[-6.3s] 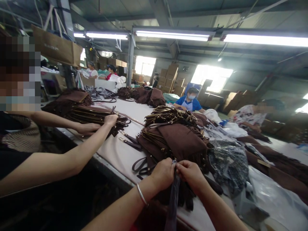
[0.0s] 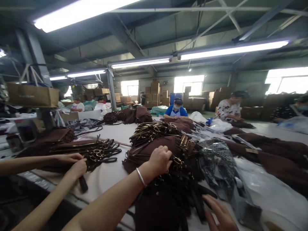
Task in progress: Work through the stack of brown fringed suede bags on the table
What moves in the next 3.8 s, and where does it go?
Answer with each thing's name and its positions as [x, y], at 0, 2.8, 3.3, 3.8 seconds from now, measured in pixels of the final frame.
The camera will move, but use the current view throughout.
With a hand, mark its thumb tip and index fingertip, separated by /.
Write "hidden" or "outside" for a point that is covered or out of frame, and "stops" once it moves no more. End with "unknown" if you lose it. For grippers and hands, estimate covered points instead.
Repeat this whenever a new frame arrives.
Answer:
dark brown wrist strap with gold clasp: hidden [170, 191] [168, 190] [173, 208]
clear plastic sleeve: hidden hidden [221, 176] [196, 220]
left hand: [172, 163]/[171, 158] [172, 188]/[175, 198] [172, 188]/[174, 199] [186, 202]/[185, 197]

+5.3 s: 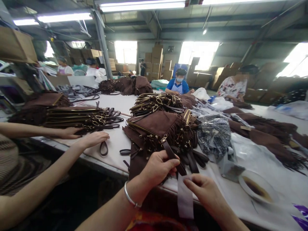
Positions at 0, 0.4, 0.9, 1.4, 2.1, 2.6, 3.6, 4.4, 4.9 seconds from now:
dark brown wrist strap with gold clasp: [173, 157] [173, 158] [175, 161] [174, 165] [171, 163] [172, 168] [171, 163] [170, 162] [167, 164]
clear plastic sleeve: [185, 196] [184, 204] [182, 203] [179, 188] [174, 168] [175, 171] [171, 169] stops
left hand: [180, 161]/[179, 161] [180, 163]/[179, 163] [184, 171]/[184, 172] [166, 135]/[169, 141] [164, 145]/[167, 151] [175, 157]/[175, 164] [168, 147]/[170, 146] [167, 142]/[168, 139] [165, 141]/[166, 145]
right hand: [185, 180]/[185, 187] [184, 183]/[183, 188] [182, 180]/[181, 184] [175, 173]/[179, 183] [166, 138]/[167, 146] [163, 140]/[163, 139] [167, 140]/[166, 136] [168, 141]/[165, 138] [167, 134]/[168, 139]

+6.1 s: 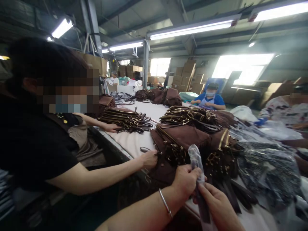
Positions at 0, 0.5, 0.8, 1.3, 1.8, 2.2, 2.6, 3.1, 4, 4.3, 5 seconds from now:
dark brown wrist strap with gold clasp: [200, 186] [208, 186] [204, 182] [203, 185] [201, 181] [198, 184] [188, 186] [183, 186] [188, 176] [188, 177] [181, 182]
clear plastic sleeve: [200, 186] [208, 185] [204, 182] [203, 185] [201, 181] [198, 184] [188, 193] [182, 194] [188, 179] [188, 180] [181, 187]
left hand: [202, 168]/[203, 176] [203, 159]/[206, 170] [194, 151]/[196, 154] [200, 157]/[201, 162] [188, 145]/[193, 152] [193, 170]/[200, 174] [191, 165]/[192, 172] [192, 165]/[190, 173] [196, 165]/[192, 171] [195, 166]/[193, 171] [190, 167]/[190, 173]
right hand: [197, 184]/[194, 191] [208, 188]/[208, 201] [207, 189]/[207, 204] [204, 189]/[206, 205] [206, 194]/[204, 207] [200, 192]/[196, 202] [205, 176]/[194, 169] [190, 162]/[190, 165] unknown

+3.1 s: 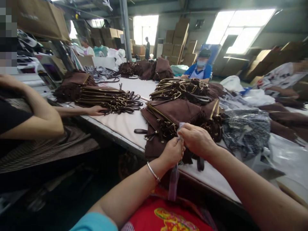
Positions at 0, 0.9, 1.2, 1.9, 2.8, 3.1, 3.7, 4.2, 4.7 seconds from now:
dark brown wrist strap with gold clasp: [177, 157] [181, 148] [181, 148] [175, 154] [172, 149] [173, 150] [174, 157] [175, 157] [177, 159]
clear plastic sleeve: [176, 164] [181, 150] [181, 151] [174, 158] [171, 152] [171, 156] [172, 163] [174, 162] [177, 162]
left hand: [185, 138]/[184, 145] [189, 138]/[185, 142] [189, 138]/[185, 142] [183, 140]/[183, 145] [173, 142]/[176, 142] [175, 140]/[178, 144] [178, 142]/[180, 145] [177, 141]/[180, 149] [182, 145]/[183, 152]

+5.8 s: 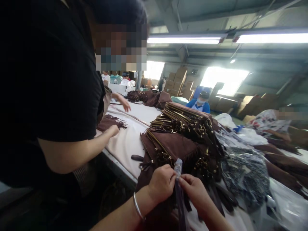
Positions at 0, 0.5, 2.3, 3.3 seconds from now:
dark brown wrist strap with gold clasp: [180, 192] [179, 185] [197, 192] [212, 184]
clear plastic sleeve: [180, 195] [179, 186] [197, 192] [212, 184]
left hand: [176, 176]/[177, 183] [175, 183]/[181, 183] [184, 155]/[185, 163] [202, 175]/[202, 178]
right hand: [177, 179]/[176, 182] [181, 182]/[176, 179] [220, 224]/outside [204, 185]/[199, 192]

